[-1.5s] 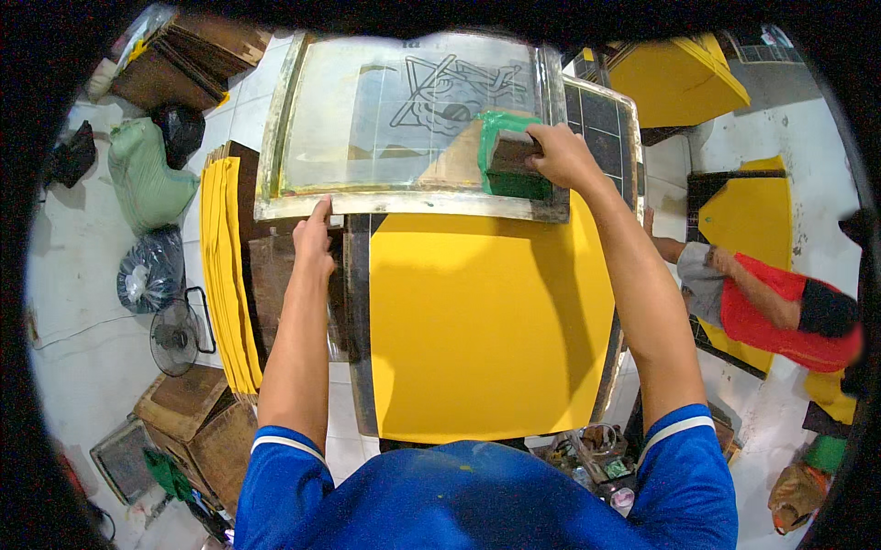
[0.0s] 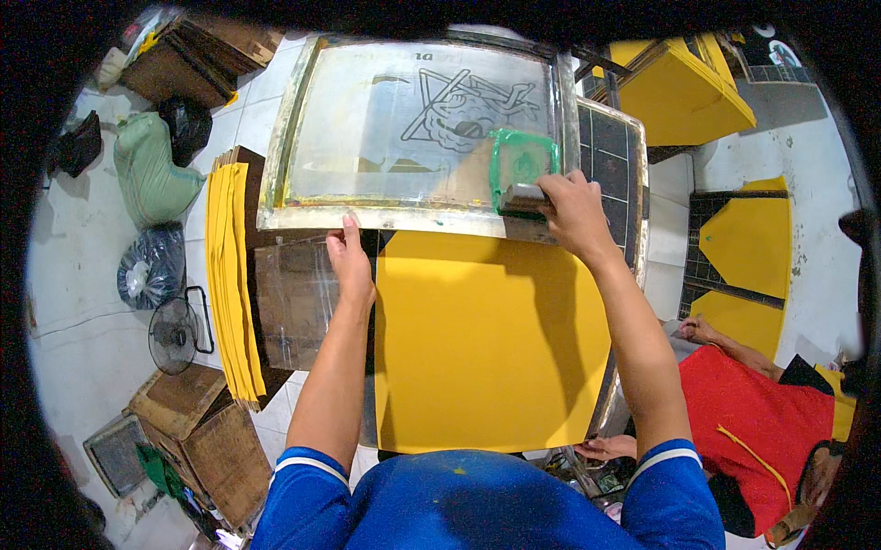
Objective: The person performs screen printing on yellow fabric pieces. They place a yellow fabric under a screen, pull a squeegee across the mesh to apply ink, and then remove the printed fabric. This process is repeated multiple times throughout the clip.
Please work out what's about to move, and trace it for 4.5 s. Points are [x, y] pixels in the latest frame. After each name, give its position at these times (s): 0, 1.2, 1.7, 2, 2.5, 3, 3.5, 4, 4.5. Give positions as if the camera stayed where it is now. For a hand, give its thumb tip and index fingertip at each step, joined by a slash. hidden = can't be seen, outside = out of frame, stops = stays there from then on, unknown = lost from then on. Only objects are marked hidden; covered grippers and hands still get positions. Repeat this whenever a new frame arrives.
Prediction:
screen printing frame: [420, 131] hidden hidden hidden outside outside hidden hidden hidden
squeegee: [527, 199] hidden hidden hidden hidden outside hidden hidden hidden
gridded board with yellow fabric: hidden hidden [214, 265] [200, 257] [235, 345] [236, 372] [445, 317] [492, 318] [492, 301]
left hand: [343, 218]/[353, 225] [225, 236]/[222, 231] [227, 333]/[229, 337] [215, 312]/[213, 320] [272, 470]/[247, 462] [242, 494]/[254, 497] [322, 411]/[320, 417] [388, 429]/[358, 418] [390, 425]/[359, 413]

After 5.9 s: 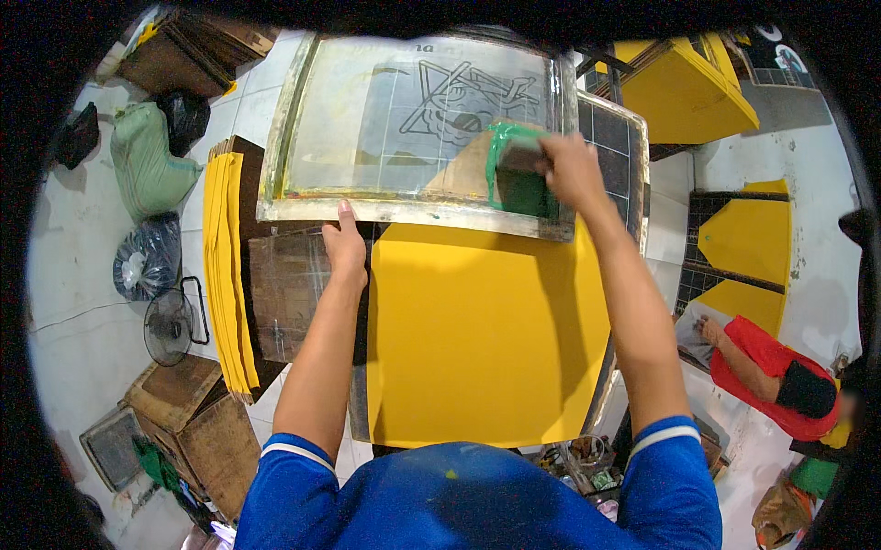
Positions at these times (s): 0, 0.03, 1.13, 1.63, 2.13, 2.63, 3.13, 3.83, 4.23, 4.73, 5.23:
screen printing frame: [420, 126] [420, 126] [420, 127] [422, 121] [459, 9] outside outside outside outside hidden hidden
squeegee: [524, 154] [528, 140] [528, 186] [522, 203] hidden hidden hidden hidden outside hidden hidden
gridded board with yellow fabric: hidden hidden hidden hidden hidden [240, 259] [229, 255] [272, 285] [252, 317] [436, 285] [491, 288]
left hand: [344, 204]/[332, 228] [344, 203]/[333, 226] [337, 206]/[340, 210] [335, 205]/[341, 210] [247, 68]/[265, 52] [222, 315]/[236, 321] [222, 317]/[221, 313] [262, 439]/[242, 432] [240, 460]/[254, 465] [316, 407]/[316, 413] [378, 416]/[352, 403]
right hand: [546, 172]/[538, 154] [547, 153]/[539, 135] [548, 193]/[539, 173] [546, 212]/[534, 192] [670, 5]/[704, 6] unknown

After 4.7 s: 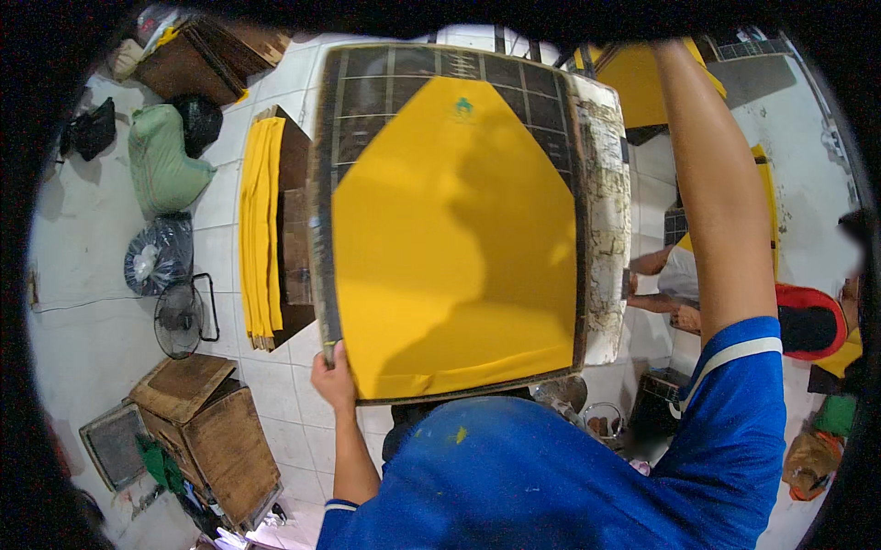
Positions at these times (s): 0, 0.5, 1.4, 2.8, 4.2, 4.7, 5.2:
squeegee: hidden hidden hidden [522, 84] [521, 91] [518, 140] [523, 132]
gridded board with yellow fabric: [452, 234] [500, 239] [506, 229] [493, 216] stops
left hand: [339, 344]/[337, 356] [400, 356]/[373, 345] [406, 345]/[372, 341] [374, 156]/[372, 179] [376, 159]/[372, 180] [376, 158]/[378, 175] [373, 158]/[376, 169]
right hand: outside outside outside [536, 92]/[530, 74] [532, 97]/[524, 83] [539, 146]/[528, 132] [538, 136]/[531, 120]

